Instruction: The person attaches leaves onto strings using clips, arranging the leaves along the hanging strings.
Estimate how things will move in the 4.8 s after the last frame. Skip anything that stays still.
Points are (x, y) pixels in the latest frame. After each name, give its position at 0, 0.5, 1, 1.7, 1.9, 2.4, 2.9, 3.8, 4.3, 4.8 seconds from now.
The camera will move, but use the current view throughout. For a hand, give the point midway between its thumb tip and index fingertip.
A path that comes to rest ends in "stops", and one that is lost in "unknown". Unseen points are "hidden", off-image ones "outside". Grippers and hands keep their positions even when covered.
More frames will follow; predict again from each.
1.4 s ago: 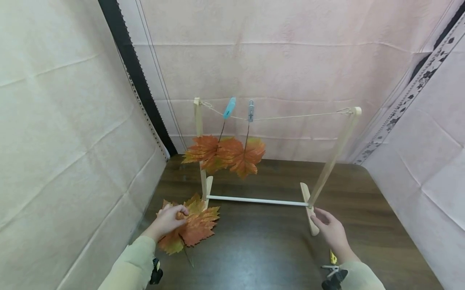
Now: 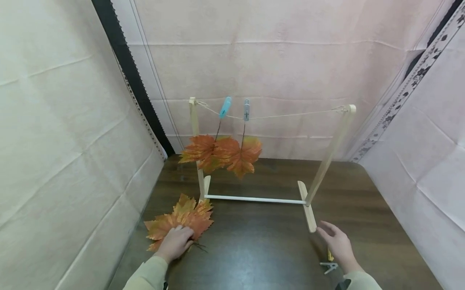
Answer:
orange maple leaf: (163, 230) (175, 244) (176, 244) (181, 243) (182, 241) (189, 238) (199, 233) (219, 219) (240, 207) (254, 199)
red clothespin: hidden hidden hidden (336, 243) (334, 240) (331, 239) (329, 236) (341, 203) (337, 185) (330, 174)
left hand: (191, 242) (196, 234) (192, 229) (195, 218) (195, 213) (197, 210) (202, 205) (217, 190) (233, 181) (243, 176)
right hand: (318, 224) (328, 233) (325, 236) (332, 240) (329, 240) (328, 237) (325, 235) (337, 198) (334, 181) (326, 172)

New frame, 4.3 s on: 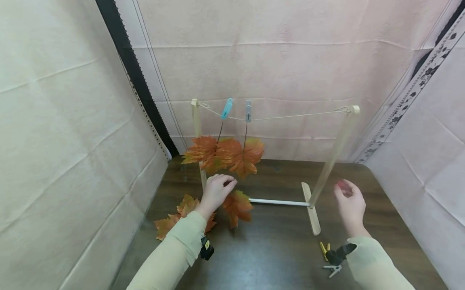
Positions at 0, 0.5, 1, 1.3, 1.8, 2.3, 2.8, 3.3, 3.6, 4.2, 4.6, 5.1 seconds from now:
orange maple leaf: (237, 208) (250, 200) (260, 194) (265, 190) (268, 185) (274, 188) (272, 181) (278, 172) (278, 170) (271, 166) (271, 166) (270, 162)
red clothespin: (341, 187) (333, 176) (325, 171) (319, 168) (310, 159) (306, 150) (306, 145) (302, 134) (300, 127) (284, 111) (278, 105) (274, 107)
left hand: (235, 182) (245, 177) (257, 172) (260, 167) (263, 161) (268, 158) (269, 153) (277, 145) (278, 144) (270, 134) stops
right hand: (338, 183) (330, 174) (323, 168) (318, 163) (309, 153) (306, 142) (307, 137) (303, 126) (300, 119) (285, 101) (279, 94) (274, 99)

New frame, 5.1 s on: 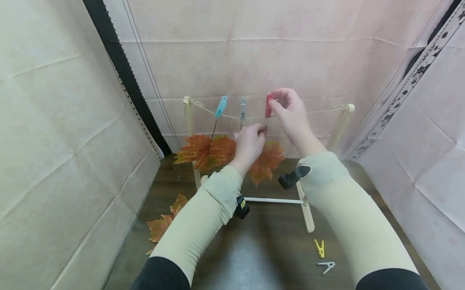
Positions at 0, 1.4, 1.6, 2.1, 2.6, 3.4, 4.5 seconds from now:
left hand: (266, 130) (263, 139) (260, 147) (253, 167) (236, 185) (212, 197) (194, 232)
right hand: (270, 97) (278, 113) (280, 125) (276, 150) (279, 170) (288, 192) (305, 218)

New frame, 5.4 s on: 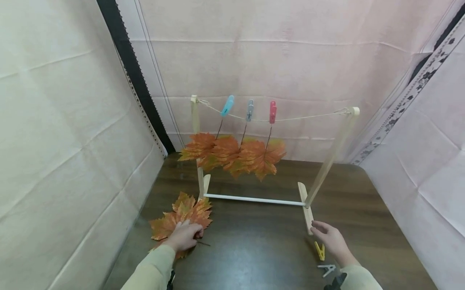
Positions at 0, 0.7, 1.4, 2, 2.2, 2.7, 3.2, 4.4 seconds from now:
orange maple leaf: (194, 214) (177, 234) (182, 230) (191, 231) (192, 231) (197, 230) (210, 222) (261, 212)
yellow clothespin: (320, 251) (320, 251) (320, 251) (319, 246) (319, 243) (320, 232) (321, 213) (321, 180)
left hand: (195, 240) (208, 230) (206, 219) (208, 213) (209, 211) (211, 202) (218, 194) (257, 186)
right hand: (310, 225) (320, 235) (316, 239) (311, 244) (311, 242) (315, 229) (317, 209) (317, 174)

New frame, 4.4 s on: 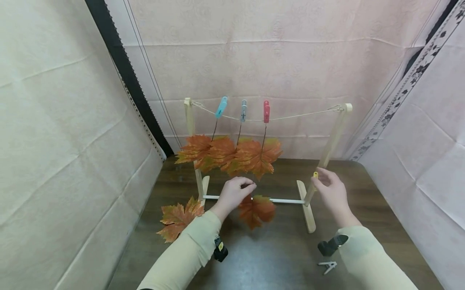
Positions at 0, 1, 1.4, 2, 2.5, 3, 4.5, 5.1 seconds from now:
orange maple leaf: (256, 211) (277, 187) (279, 182) (290, 177) (287, 180) (288, 167) (290, 158) (287, 157)
yellow clothespin: (315, 177) (309, 156) (308, 148) (310, 129) (310, 127) (306, 115) (293, 109) (291, 112)
left hand: (254, 186) (277, 164) (277, 158) (286, 148) (289, 150) (287, 136) (290, 130) (290, 131)
right hand: (314, 172) (308, 149) (307, 140) (311, 122) (311, 118) (306, 105) (294, 98) (293, 100)

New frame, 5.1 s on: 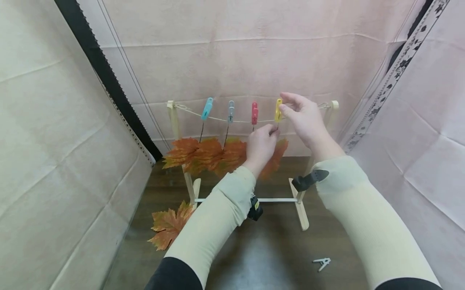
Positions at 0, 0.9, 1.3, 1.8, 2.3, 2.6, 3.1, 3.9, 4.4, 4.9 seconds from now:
left hand: (278, 131) (276, 142) (272, 151) (257, 166) (243, 184) (233, 190) (215, 207) (198, 229) (197, 242) (195, 241)
right hand: (279, 99) (284, 104) (292, 117) (291, 142) (284, 164) (283, 175) (289, 199) (303, 221) (303, 224) (307, 236)

